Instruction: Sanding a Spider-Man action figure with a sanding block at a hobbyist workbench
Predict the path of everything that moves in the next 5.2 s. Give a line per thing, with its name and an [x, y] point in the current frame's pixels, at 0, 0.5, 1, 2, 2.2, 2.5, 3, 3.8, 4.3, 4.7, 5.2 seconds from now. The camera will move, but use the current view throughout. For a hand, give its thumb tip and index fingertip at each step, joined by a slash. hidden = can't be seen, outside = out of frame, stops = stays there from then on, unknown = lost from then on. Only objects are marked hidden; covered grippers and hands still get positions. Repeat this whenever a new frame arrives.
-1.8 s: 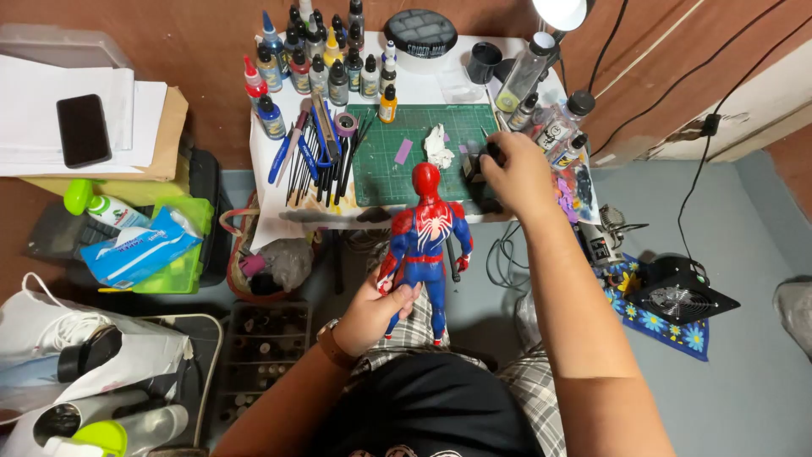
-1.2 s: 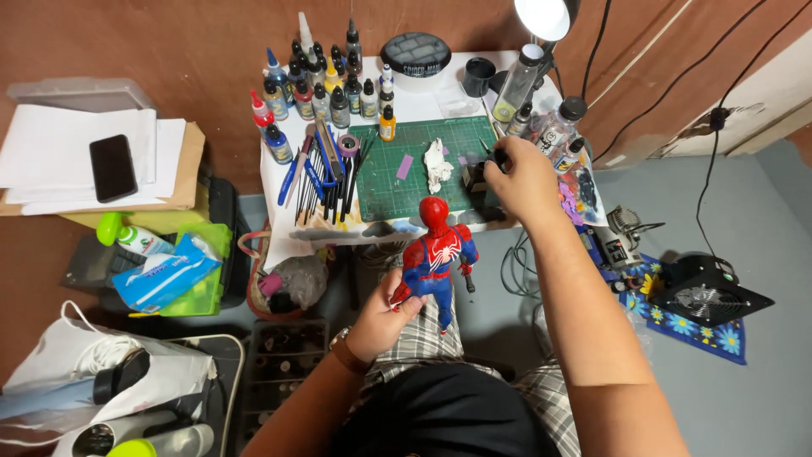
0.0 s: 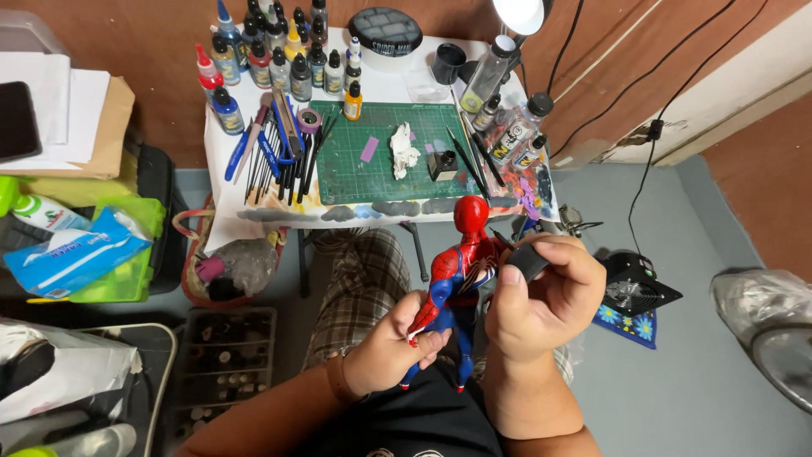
left hand: [447, 335]/[445, 319] [446, 339]/[432, 335] [446, 341]/[424, 339] [446, 342]/[423, 338] [446, 343]/[430, 337] [447, 342]/[431, 338] [445, 340]/[412, 331] [438, 331]/[438, 319] [441, 336]/[408, 328] [441, 337]/[418, 330] [440, 336]/[409, 329]
right hand: [511, 266]/[546, 255] [505, 264]/[540, 252] [502, 263]/[538, 251] [507, 267]/[542, 255] [510, 269]/[544, 259] [511, 270]/[545, 260] [515, 266]/[547, 257] [519, 255]/[549, 247] [501, 258]/[533, 246] [496, 258]/[530, 243] [494, 256]/[528, 242]

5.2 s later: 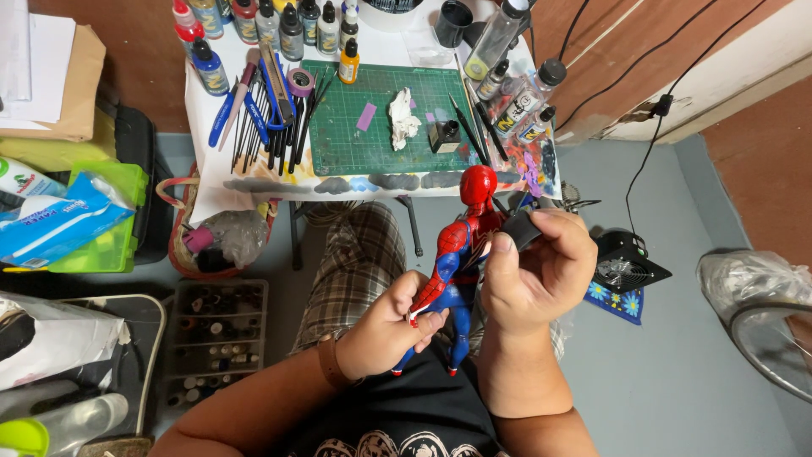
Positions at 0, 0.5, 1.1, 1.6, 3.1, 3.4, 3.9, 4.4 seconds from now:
left hand: [441, 316]/[409, 309] [443, 317]/[423, 311] [399, 282]/[398, 274] [358, 274]/[358, 268] [364, 284]/[361, 275] [374, 288]/[376, 278] [379, 293]/[372, 287] [380, 293]/[355, 282]
right hand: [505, 237]/[542, 222] [507, 240]/[543, 226] [529, 174]/[549, 162] [409, 143]/[419, 122] [495, 189]/[512, 167] [486, 217]/[497, 191] [451, 238]/[461, 211] [456, 238]/[468, 208]

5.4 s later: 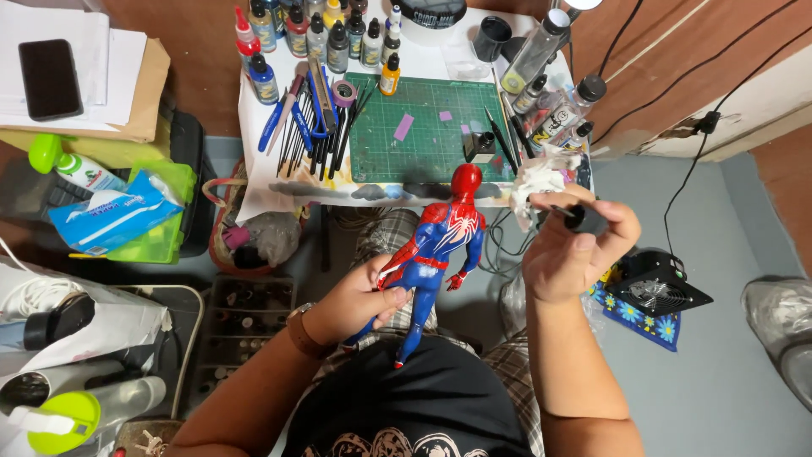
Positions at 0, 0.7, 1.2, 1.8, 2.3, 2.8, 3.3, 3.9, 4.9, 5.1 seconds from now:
left hand: [405, 292]/[392, 286] [408, 293]/[409, 282] [387, 278]/[387, 263] [379, 278]/[372, 270] [400, 289]/[415, 259] [405, 289]/[411, 276] [402, 292]/[406, 277] [408, 298]/[412, 291] [413, 299]/[425, 276] [410, 299]/[417, 285]
right hand: [589, 239]/[602, 214] [566, 229]/[578, 206] [558, 181]/[563, 165] [533, 167]/[542, 150] [527, 273]/[548, 240] [551, 269]/[577, 239] [564, 280]/[583, 241] [557, 278]/[577, 245] [552, 293]/[570, 260] [571, 290]/[595, 259]

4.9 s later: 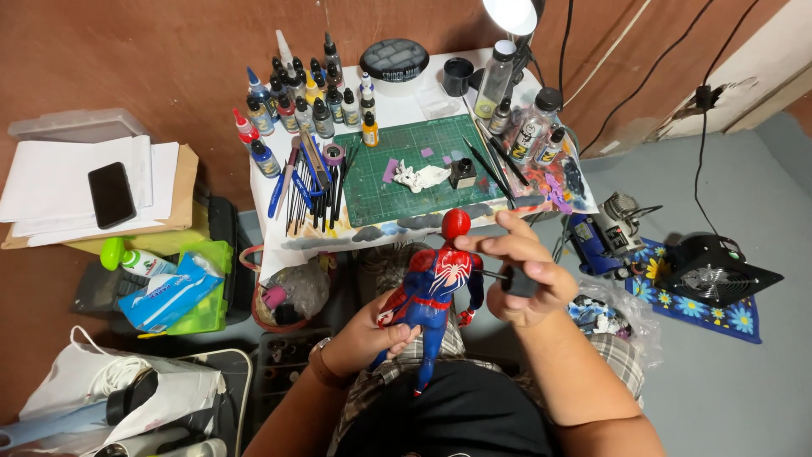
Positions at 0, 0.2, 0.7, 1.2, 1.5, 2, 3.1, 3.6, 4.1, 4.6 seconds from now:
left hand: [414, 329]/[426, 306] [412, 329]/[419, 316] [417, 329]/[429, 304] [416, 329]/[427, 308] [407, 313]/[415, 297] [409, 320]/[423, 300] [408, 308]/[411, 289] [429, 316]/[427, 302] [437, 324]/[431, 306] [436, 330]/[431, 313]
right hand: [520, 301]/[525, 268] [539, 295]/[553, 263] [518, 302]/[526, 267] [520, 301]/[525, 269] [549, 280]/[555, 245] [504, 288]/[512, 251] [552, 220]/[561, 197] [504, 268]/[528, 251] [501, 269]/[532, 257] [503, 256]/[531, 246]

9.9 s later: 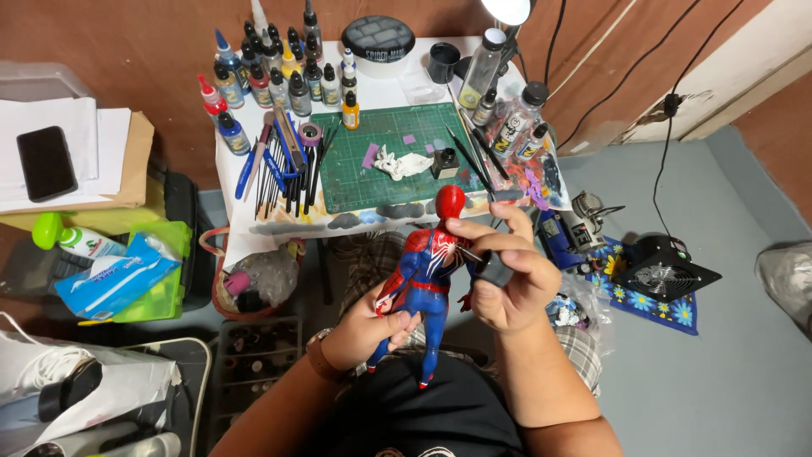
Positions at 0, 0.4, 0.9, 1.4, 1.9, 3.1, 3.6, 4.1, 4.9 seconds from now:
left hand: [413, 312]/[416, 303] [412, 315]/[415, 303] [415, 318]/[401, 311] [422, 333]/[415, 323] [425, 330]/[410, 326] [425, 322]/[415, 310] stops
right hand: [479, 283]/[500, 263] [515, 275]/[541, 256] [511, 277]/[543, 263] [496, 265]/[529, 252] [494, 249]/[524, 235] [488, 231]/[513, 220] [492, 232]/[516, 219] [493, 234]/[519, 221] [484, 236]/[510, 223]

